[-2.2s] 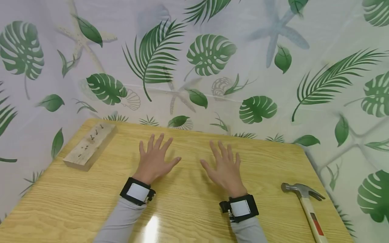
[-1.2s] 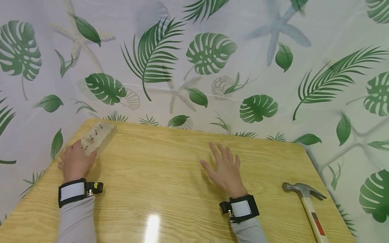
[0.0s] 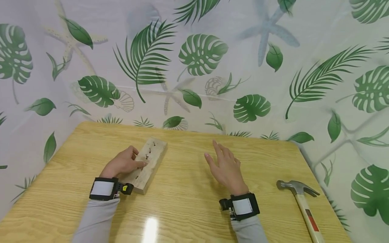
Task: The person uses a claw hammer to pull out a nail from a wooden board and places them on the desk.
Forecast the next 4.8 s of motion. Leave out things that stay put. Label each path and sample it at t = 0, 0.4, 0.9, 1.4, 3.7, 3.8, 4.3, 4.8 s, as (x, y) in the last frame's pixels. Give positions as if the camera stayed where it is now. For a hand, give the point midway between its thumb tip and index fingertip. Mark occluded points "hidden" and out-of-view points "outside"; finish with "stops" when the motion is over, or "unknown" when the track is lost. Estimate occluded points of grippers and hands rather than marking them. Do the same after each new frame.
wooden board: (147, 165) (167, 172) (188, 174) (189, 179) stops
claw hammer: (306, 211) (306, 211) (306, 211) (306, 211) (274, 184) (260, 177) (209, 162) (193, 167)
thin metal nail: (147, 156) (167, 162) (186, 166) stops
thin metal nail: (150, 150) (168, 156) (185, 160) stops
thin metal nail: (154, 144) (170, 150) (183, 154) stops
left hand: (153, 155) (174, 158) (188, 163) (190, 164) (190, 163) (190, 159) (215, 165) (202, 166)
right hand: (214, 145) (213, 146) (212, 149) (213, 149) (292, 214) (281, 204) (236, 177) (216, 178)

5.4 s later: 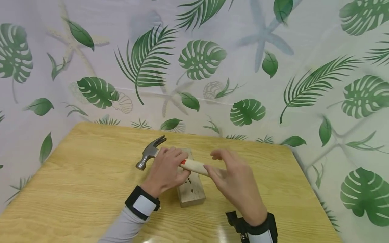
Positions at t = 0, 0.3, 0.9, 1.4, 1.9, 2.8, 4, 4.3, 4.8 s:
claw hammer: (184, 163) (182, 155) (198, 158) (230, 179) (219, 175) (189, 139) (207, 157) (210, 170) (214, 175)
thin metal nail: (185, 168) (185, 168) (185, 168) (185, 168) (185, 168) hidden (189, 162) (191, 163) (192, 167)
left hand: (193, 162) (189, 155) (203, 159) (207, 152) (186, 159) (185, 158) (185, 157) (185, 157) (194, 163)
right hand: (215, 157) (245, 143) (229, 144) (256, 154) (237, 140) (185, 101) (224, 127) (230, 149) (237, 155)

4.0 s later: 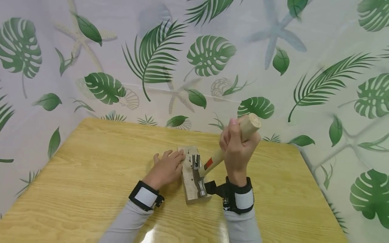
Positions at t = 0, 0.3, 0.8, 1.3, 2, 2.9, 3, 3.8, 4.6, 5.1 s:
claw hammer: (218, 157) (221, 170) (225, 176) (235, 180) (233, 180) (230, 179) (231, 179) (224, 172) (209, 141) (200, 133)
thin metal nail: (196, 161) (199, 162) (201, 166) (199, 172) (155, 147) (125, 158) stops
left hand: (191, 155) (191, 155) (200, 161) (204, 170) (165, 147) (135, 159) (135, 159) (176, 145) (187, 156) (187, 156)
right hand: (234, 126) (241, 150) (248, 155) (265, 158) (260, 156) (251, 151) (250, 151) (249, 154) (215, 106) (199, 94)

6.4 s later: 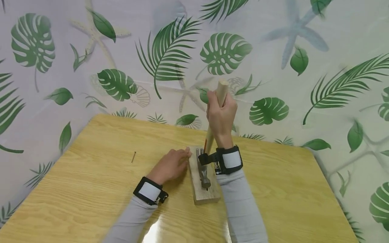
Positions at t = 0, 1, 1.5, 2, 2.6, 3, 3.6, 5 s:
claw hammer: (210, 136) (233, 169) (236, 169) (233, 171) (232, 168) (234, 168) (233, 164) (204, 123)
thin metal nail: (200, 155) (207, 154) (200, 156) (194, 145) (137, 150) (139, 155) (138, 159) (138, 159)
left hand: (196, 155) (198, 155) (206, 155) (201, 143) (150, 152) (147, 157) (181, 147) (195, 155)
right hand: (214, 99) (259, 157) (261, 157) (255, 159) (256, 156) (258, 155) (257, 147) (205, 88)

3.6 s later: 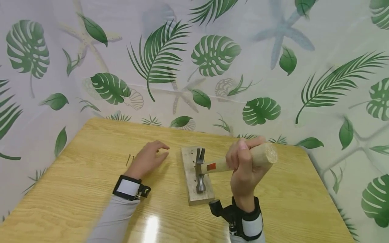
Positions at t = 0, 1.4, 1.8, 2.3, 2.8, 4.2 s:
claw hammer: (221, 165) (197, 124) (199, 120) (197, 130) (202, 146) (218, 171)
thin metal nail: (192, 153) hidden hidden (189, 151) (189, 148) (193, 162)
left hand: (176, 149) (189, 157) (189, 157) (190, 156) (191, 157) (197, 162)
right hand: (245, 147) (198, 89) (204, 86) (203, 93) (214, 120) (241, 147)

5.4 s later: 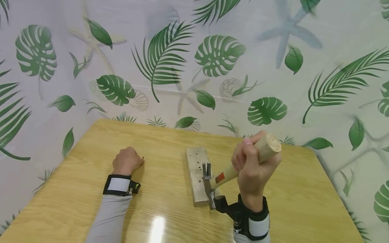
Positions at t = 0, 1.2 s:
claw hammer: (230, 173) (278, 195)
left hand: (151, 159) (162, 153)
right hand: (248, 144) (296, 144)

